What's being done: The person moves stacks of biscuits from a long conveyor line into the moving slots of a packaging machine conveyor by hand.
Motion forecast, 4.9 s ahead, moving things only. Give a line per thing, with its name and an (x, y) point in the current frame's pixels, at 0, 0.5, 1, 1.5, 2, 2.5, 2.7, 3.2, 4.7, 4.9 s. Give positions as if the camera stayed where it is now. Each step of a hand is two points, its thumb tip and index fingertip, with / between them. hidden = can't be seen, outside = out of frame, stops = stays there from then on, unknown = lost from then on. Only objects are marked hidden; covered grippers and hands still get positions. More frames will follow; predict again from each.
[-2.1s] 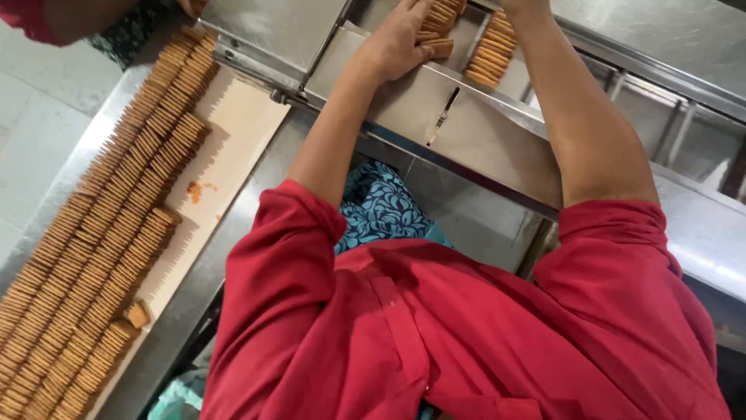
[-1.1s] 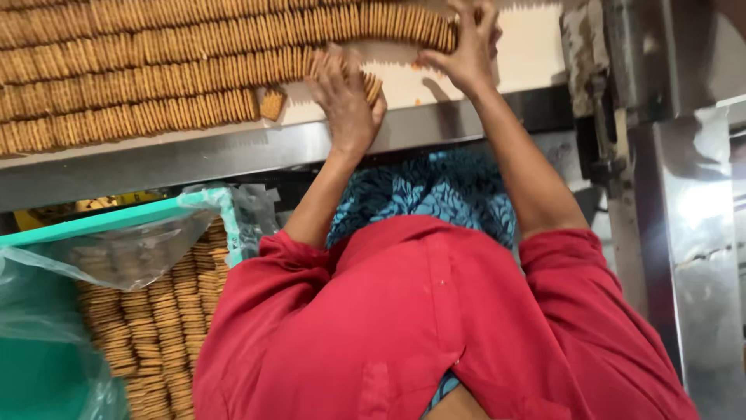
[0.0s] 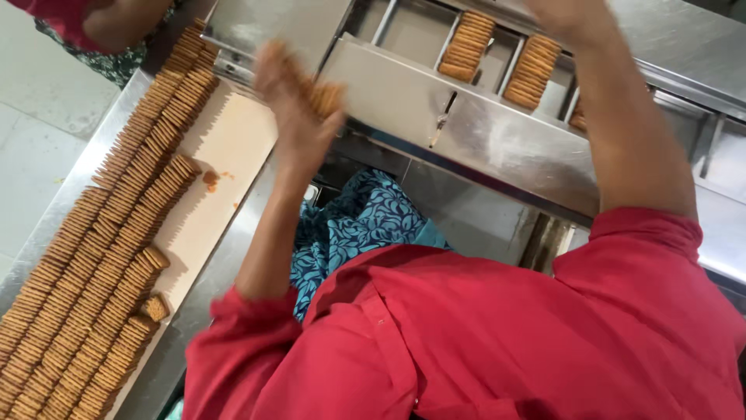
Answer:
stack of biscuits: (310, 89) (461, 66) hidden hidden hidden hidden hidden hidden hidden hidden
stack of biscuits: (128, 341) (128, 341) (78, 368) (122, 338) (166, 277) (441, 42) (460, 60) hidden hidden hidden
stack of biscuits: (175, 177) (175, 177) (130, 186) (180, 219) (497, 131) (665, 127) (665, 127) hidden hidden hidden
stack of biscuits: hidden hidden hidden hidden hidden hidden hidden hidden (323, 132) (423, 71)
left hand: (347, 107)/(283, 54) (354, 132)/(330, 81) (130, 313)/(71, 336) (179, 310)/(121, 316) (205, 264)/(136, 269) (438, 79)/(427, 10) (411, 120)/(406, 56) (229, 264)/(191, 255) (354, 149)/(294, 96) (426, 111)/(408, 40)

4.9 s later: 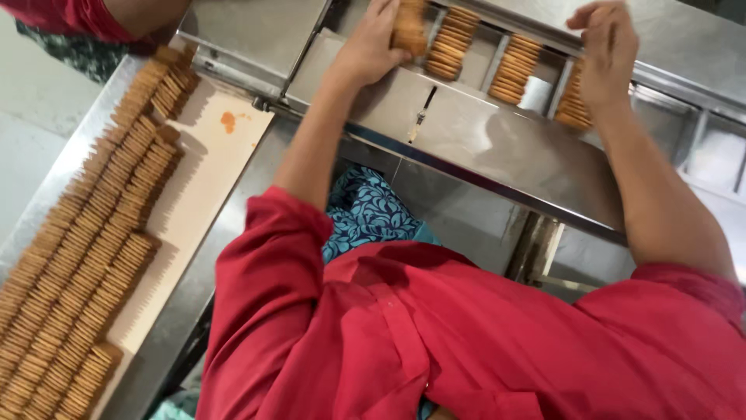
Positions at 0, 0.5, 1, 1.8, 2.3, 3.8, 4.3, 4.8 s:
stack of biscuits: (134, 257) (134, 257) (87, 294) (172, 239) (338, 74) hidden hidden hidden
stack of biscuits: hidden hidden (164, 173) (430, 73) (524, 80) hidden hidden hidden
stack of biscuits: hidden hidden hidden hidden hidden (111, 338) (300, 95) (420, 82)
stack of biscuits: hidden hidden hidden hidden hidden (206, 193) (333, 143) (495, 80)
left hand: (411, 66)/outside (288, 187)/(272, 161) (154, 259)/(100, 270) (214, 225)/(149, 220) (361, 96)/(312, 23) (155, 316)/(98, 323) (331, 112)/(270, 50) (331, 139)/(314, 101)
right hand: (599, 18)/(585, 28) (314, 147)/(308, 137) (168, 207)/(142, 175) (420, 108)/(418, 66) (548, 27)/(530, 28) (218, 209)/(204, 187) unknown

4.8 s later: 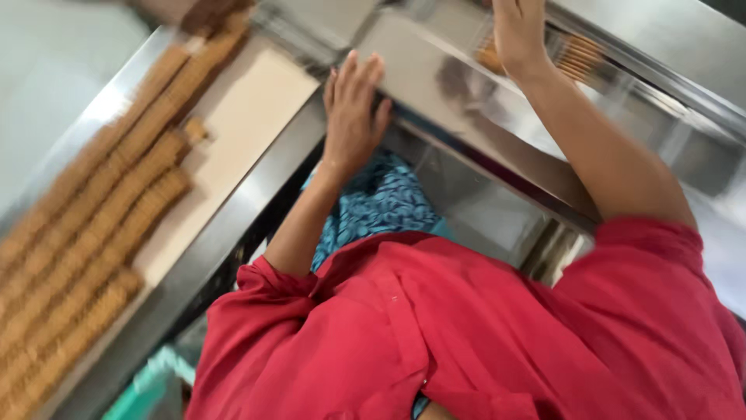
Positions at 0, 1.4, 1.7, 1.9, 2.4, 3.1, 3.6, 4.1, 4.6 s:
stack of biscuits: hidden (211, 242) (331, 141) (460, 87) (423, 47) hidden hidden hidden hidden
stack of biscuits: hidden (483, 88) (557, 82) (557, 82) (557, 82) hidden hidden hidden hidden
stack of biscuits: hidden hidden hidden hidden (146, 276) (108, 279) (140, 264) (241, 201) (354, 109)
stack of biscuits: hidden hidden hidden hidden (177, 188) (160, 157) (205, 183) (513, 104) (560, 131)
left hand: (386, 106)/(377, 63) (242, 241)/(177, 230) (364, 162)/(302, 112) (471, 136)/(406, 65) (311, 179)/(263, 158) (169, 245)/(117, 256) (198, 245)/(150, 242) (279, 198)/(215, 166) (373, 123)/(325, 52)
right hand: outside (454, 119)/(473, 72) unknown

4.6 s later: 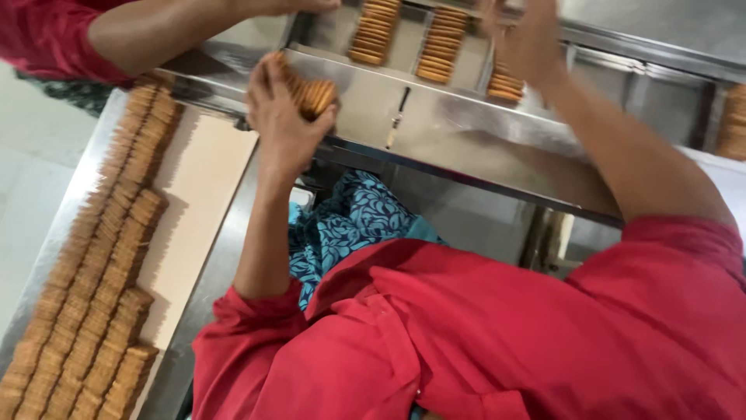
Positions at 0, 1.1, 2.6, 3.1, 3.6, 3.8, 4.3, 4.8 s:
stack of biscuits: hidden (125, 395) (152, 376) (385, 215) (574, 217) (574, 217) (574, 217) hidden
stack of biscuits: hidden hidden (198, 374) (616, 353) (616, 353) (616, 353) (616, 353) hidden
stack of biscuits: hidden hidden hidden hidden hidden hidden (142, 391) (233, 212)
left hand: (333, 109)/(271, 50) (230, 290)/(193, 289) (194, 341)/(141, 356) (408, 201)/(411, 155) (242, 237)/(188, 231) (139, 363)/(91, 413) (168, 374)/(122, 392) (264, 227)/(229, 193)

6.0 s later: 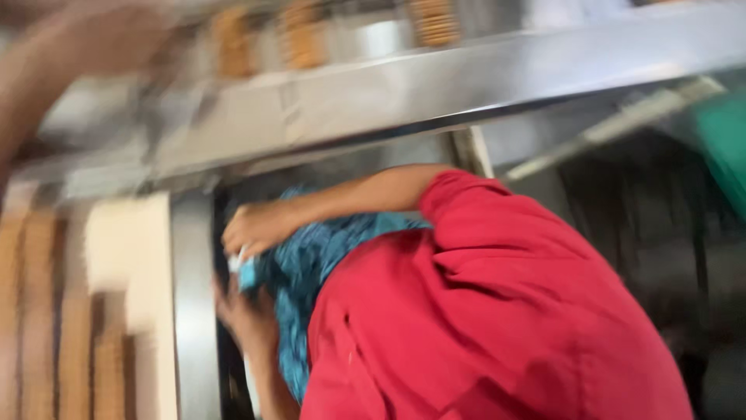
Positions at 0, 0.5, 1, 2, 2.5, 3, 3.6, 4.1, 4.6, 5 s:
stack of biscuits: hidden outside outside (214, 146) (292, 74) hidden hidden hidden hidden hidden
stack of biscuits: hidden (124, 348) (150, 357) (274, 129) (274, 129) hidden hidden hidden hidden hidden
stack of biscuits: hidden hidden hidden (131, 381) (131, 381) (118, 393) (155, 355) (161, 233) (304, 61) hidden
stack of biscuits: hidden hidden hidden (113, 272) (113, 272) (103, 269) (188, 266) (296, 38) (374, 63) hidden
left hand: (265, 286)/(237, 268) (191, 411)/outside outside (252, 149)/(171, 117) (253, 221)/(222, 199) (143, 348)/(106, 377) (189, 325)/(133, 341) (206, 223)/(113, 233) (307, 129)/(256, 79) (244, 272)/(214, 264)
right hand: (247, 265)/(236, 258) (176, 330)/(146, 325) (186, 336)/(154, 330) (303, 31)/outside (242, 132)/(238, 128) (145, 279)/(90, 276) (203, 285)/(169, 270) (304, 59)/(283, 24) (307, 9)/(319, 4) (218, 222)/(206, 217)

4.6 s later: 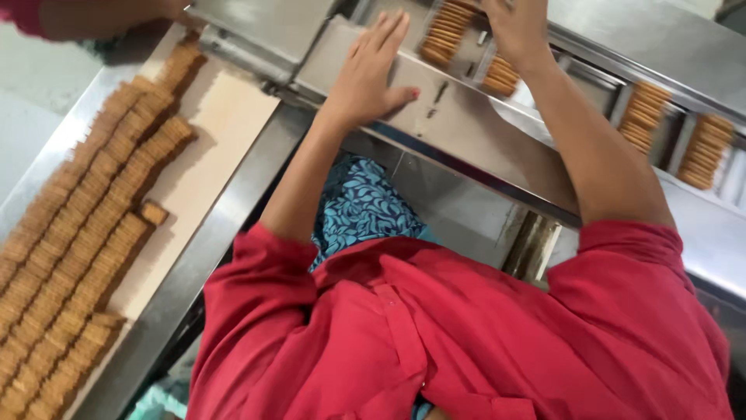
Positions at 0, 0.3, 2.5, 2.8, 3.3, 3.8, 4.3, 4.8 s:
stack of biscuits: hidden hidden (108, 318) (108, 318) (108, 299) (148, 303) (218, 209) (486, 32)
stack of biscuits: hidden hidden hidden hidden (164, 140) (206, 165) (452, 44) (541, 56)
left hand: (409, 91)/(398, 21) (277, 176)/(260, 152) (407, 145)/(403, 93) (202, 211)/(135, 209) (139, 279)/(75, 313) (183, 294)/(120, 298) (255, 213)/(178, 199) (475, 64)/outside
right hand: outside (288, 117)/(283, 107) unknown

